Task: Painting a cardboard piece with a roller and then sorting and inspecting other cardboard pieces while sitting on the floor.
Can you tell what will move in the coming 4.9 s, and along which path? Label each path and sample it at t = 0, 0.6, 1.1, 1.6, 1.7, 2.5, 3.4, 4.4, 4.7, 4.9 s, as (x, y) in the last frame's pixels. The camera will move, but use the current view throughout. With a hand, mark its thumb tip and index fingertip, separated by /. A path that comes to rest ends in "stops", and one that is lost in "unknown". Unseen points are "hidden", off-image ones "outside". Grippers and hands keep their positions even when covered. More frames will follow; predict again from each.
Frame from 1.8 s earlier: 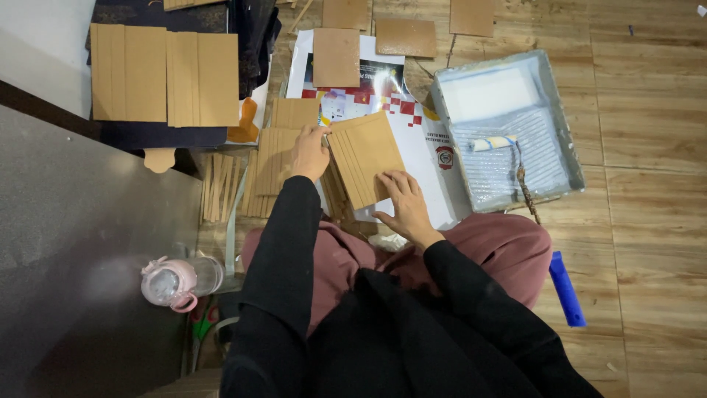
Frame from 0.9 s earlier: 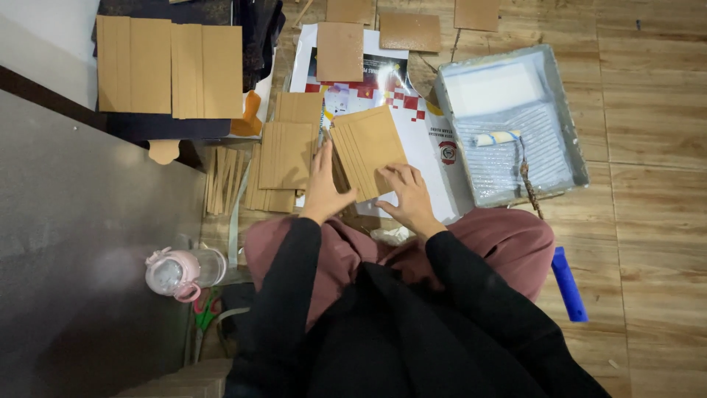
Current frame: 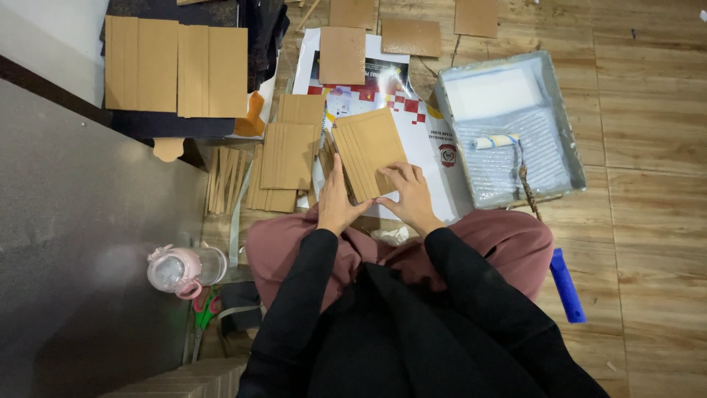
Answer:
fanned bunch of brown cardboard sheets: (371, 155) (371, 154) (372, 158) (372, 181) (373, 184) stops
left hand: (372, 199)/(336, 153) (360, 193)/(336, 164) (346, 190)/(343, 173) (347, 208)/(346, 193) (348, 211)/(347, 195) (351, 212)/(335, 183) stops
right hand: (376, 203)/(380, 171) (394, 202)/(386, 168) (406, 188)/(404, 169) (410, 204)/(409, 186) (413, 208)/(413, 190) (388, 198)/(380, 183) (379, 198)/(369, 184) stops

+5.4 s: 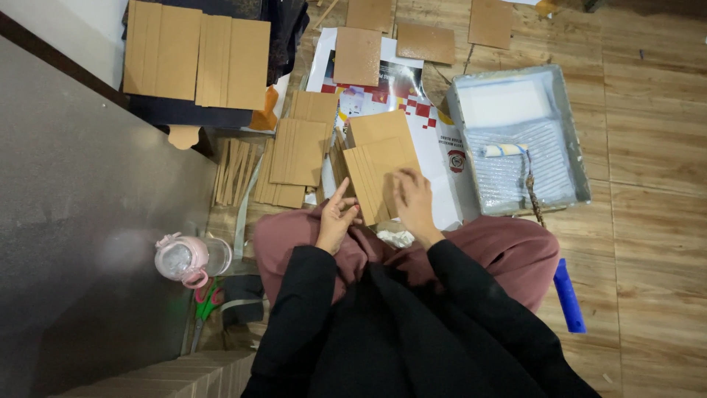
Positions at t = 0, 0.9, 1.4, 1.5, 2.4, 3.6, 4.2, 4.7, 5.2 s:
fanned bunch of brown cardboard sheets: (379, 181) (383, 180) (385, 177) (385, 177) (386, 174) (391, 153) stops
left hand: (356, 208)/(345, 179) (356, 207)/(351, 184) (356, 203)/(356, 190) (357, 203)/(357, 190) (363, 212)/(353, 181) (376, 200)/(361, 171) (376, 195)/(362, 167) stops
right hand: (396, 192)/(392, 175) (419, 208)/(414, 201) (417, 210)/(413, 203) (417, 209)/(413, 202) (422, 203)/(417, 195) (424, 186)/(428, 173) (423, 180)/(428, 167) stops

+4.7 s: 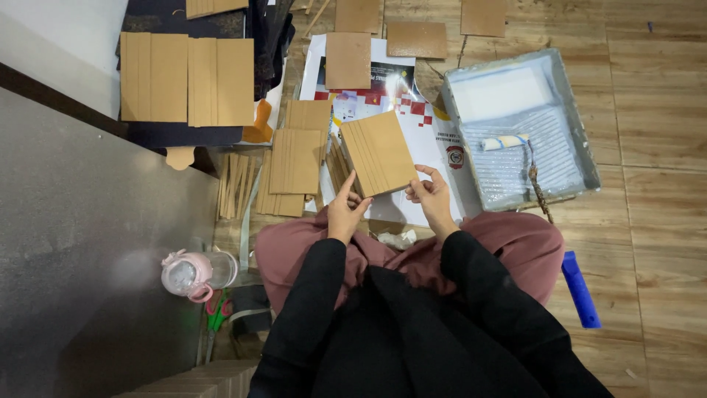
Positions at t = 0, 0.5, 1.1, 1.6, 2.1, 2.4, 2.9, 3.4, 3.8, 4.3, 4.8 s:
left hand: (369, 200)/(352, 172) (366, 199)/(351, 171) (367, 199)/(350, 171) (362, 220)/(353, 209) (375, 232)/(360, 233) (372, 234)/(360, 236) (370, 228)/(367, 227) (370, 218)/(366, 228) (372, 228)/(368, 228) (371, 224)/(368, 224) (356, 207)/(349, 183)
right hand: (414, 181)/(416, 167) (414, 182)/(415, 167) (413, 186)/(416, 167) (406, 227)/(403, 206) (405, 236)/(399, 221) (405, 235)/(401, 222) (405, 235)/(402, 224) (404, 235)/(402, 224) (403, 234)/(402, 224) (405, 233)/(404, 223) (427, 190)/(425, 175)

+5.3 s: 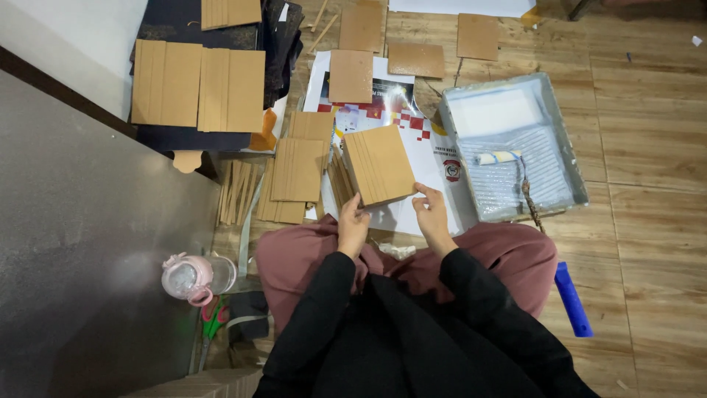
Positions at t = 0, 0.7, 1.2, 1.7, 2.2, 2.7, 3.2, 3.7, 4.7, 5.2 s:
fanned bunch of brown cardboard sheets: (381, 166) (382, 168) (378, 180) (379, 184) (374, 185) (376, 187) (376, 191) (370, 186) (380, 183) (377, 173)
left hand: (366, 216)/(358, 193) (369, 224)/(354, 202) (353, 221)/(354, 210) (356, 225)/(357, 218) (354, 225)/(356, 217) (354, 228)/(357, 219) (355, 230)/(358, 220) (352, 229)/(355, 218) (358, 225)/(350, 199) (354, 206)/(347, 188)
right hand: (416, 201)/(417, 186) (410, 212)/(416, 195) (413, 215)/(413, 205) (417, 216)/(417, 207) (413, 219)/(412, 207) (416, 224)/(413, 210) (415, 228)/(413, 213) (408, 229)/(410, 211) (412, 212)/(415, 192) (396, 195)/(401, 176)

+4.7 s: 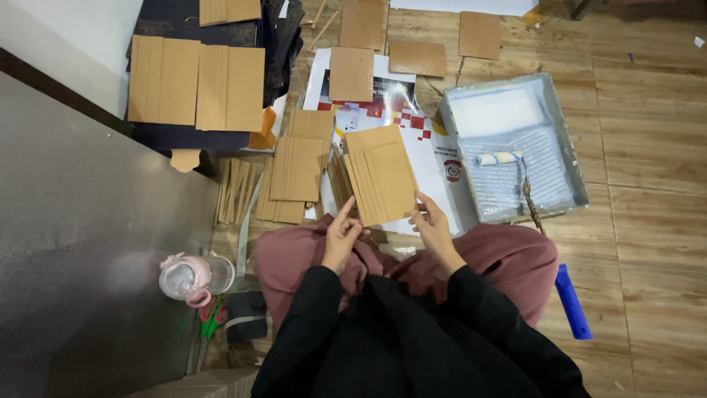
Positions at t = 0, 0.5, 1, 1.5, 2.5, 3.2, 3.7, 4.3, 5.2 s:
fanned bunch of brown cardboard sheets: (381, 184) (378, 174) (377, 177) (381, 164) stops
paint roller with blue handle: (534, 211) (534, 211) (534, 211) (534, 211) (534, 211) (534, 212) (534, 209) (553, 213) (547, 225)
left hand: (359, 226)/(351, 199) (355, 207)/(348, 188) (357, 208)/(350, 188) (364, 206)/(356, 187) (363, 206)/(354, 183) (374, 241)/(372, 225) (374, 241)/(372, 236) stops
right hand: (413, 213)/(417, 193) (398, 196)/(403, 176) (394, 195)/(400, 175) (416, 190)/(418, 171) (417, 188)/(418, 172) (548, 265)/(560, 252) (549, 256)/(551, 254) (564, 251)/(568, 254) (575, 271)/(572, 251)

